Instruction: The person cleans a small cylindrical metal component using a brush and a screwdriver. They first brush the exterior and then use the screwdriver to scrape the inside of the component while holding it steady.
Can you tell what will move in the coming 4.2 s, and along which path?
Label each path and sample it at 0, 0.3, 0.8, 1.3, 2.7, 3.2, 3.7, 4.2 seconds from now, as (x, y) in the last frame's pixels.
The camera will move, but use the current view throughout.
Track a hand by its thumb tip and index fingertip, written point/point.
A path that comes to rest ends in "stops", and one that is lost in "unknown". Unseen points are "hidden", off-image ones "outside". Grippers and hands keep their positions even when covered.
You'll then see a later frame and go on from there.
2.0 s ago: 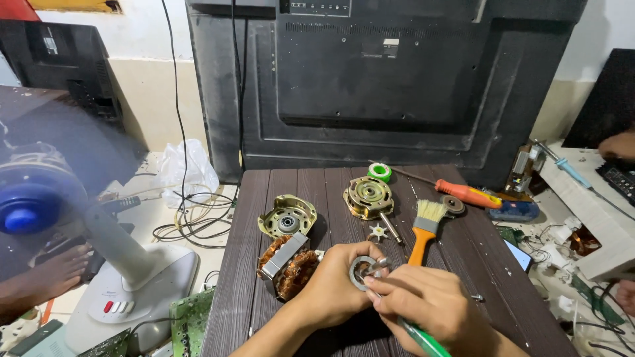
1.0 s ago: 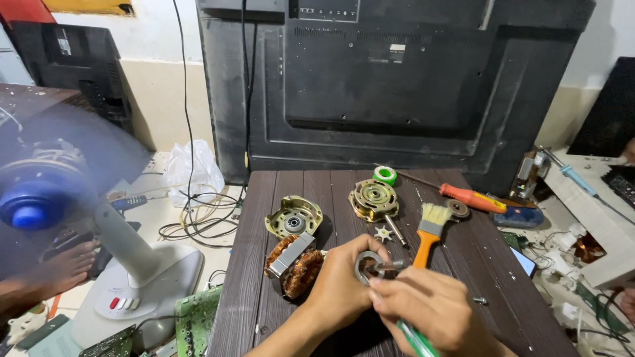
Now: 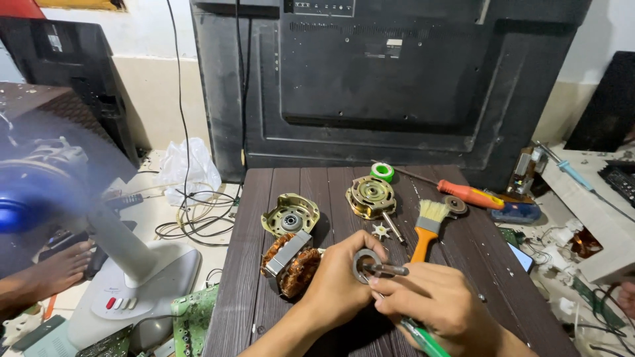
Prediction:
cylindrical metal rotor with shaft: (368, 266) (367, 265) (366, 265) (365, 263) (366, 264) (366, 265) (365, 264) (366, 249)
green-handled screwdriver: (410, 325) (409, 320) (412, 318) (412, 322) (419, 309) (417, 310) (408, 308) (442, 298)
left hand: (384, 285)/(383, 264) (381, 284)/(382, 263) (381, 283)/(381, 261) (380, 280)/(379, 257) (389, 283)/(381, 261) (383, 286)/(380, 261) (381, 282)/(381, 261) (384, 268)/(381, 232)
right hand: (384, 304)/(380, 302) (383, 302)/(381, 299) (388, 300)/(382, 299) (390, 306)/(381, 302) (388, 298)/(384, 300) (392, 300)/(384, 302) (376, 296)/(373, 292) (410, 281)/(404, 275)

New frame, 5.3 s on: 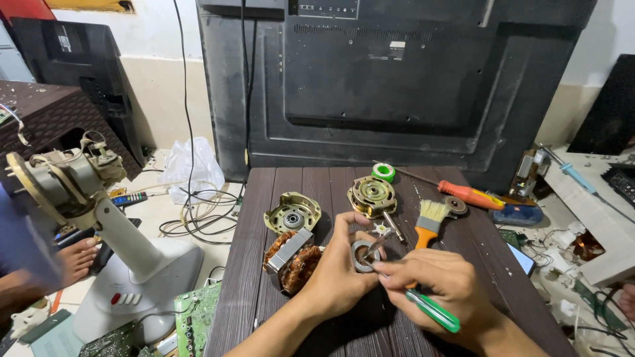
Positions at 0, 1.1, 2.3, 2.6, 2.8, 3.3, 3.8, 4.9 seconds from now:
cylindrical metal rotor with shaft: (366, 256) (365, 259) (369, 265) (368, 265) (368, 266) (369, 267) (373, 270) (375, 272)
green-handled screwdriver: (414, 296) (416, 299) (425, 287) (431, 280) (430, 281) (434, 281) (438, 287) (433, 289)
left hand: (383, 274)/(370, 228) (383, 278)/(376, 225) (383, 285)/(387, 232) (378, 288)/(388, 235) (375, 288)/(389, 236) (377, 291)/(390, 237) (375, 290)/(393, 242) (379, 295)/(396, 242)
right hand: (383, 284)/(386, 282) (387, 295)/(387, 293) (390, 285)/(403, 286) (395, 279)/(407, 282) (392, 281)/(407, 284) (396, 286)/(403, 286) (395, 289)/(408, 296) (395, 293)/(411, 295)

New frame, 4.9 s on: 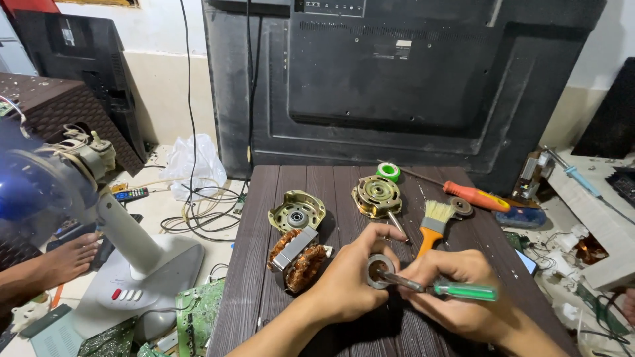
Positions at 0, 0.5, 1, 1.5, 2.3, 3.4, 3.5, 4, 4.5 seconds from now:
green-handled screwdriver: (440, 289) (446, 283) (430, 295) (428, 302) (409, 305) (441, 310) (440, 311) (438, 293) (442, 305)
left hand: (384, 294)/(402, 242) (386, 298)/(405, 244) (398, 288)/(400, 236) (395, 288)/(400, 237) (391, 285)/(396, 232) (380, 302)/(406, 247) stops
right hand: (401, 292)/(417, 295) (410, 284)/(422, 284) (395, 291)/(405, 293) (389, 293)/(396, 291) (383, 290)/(384, 287) (405, 296)/(403, 295) (403, 299)/(401, 297) (400, 290)/(413, 296) (406, 297)/(416, 299)

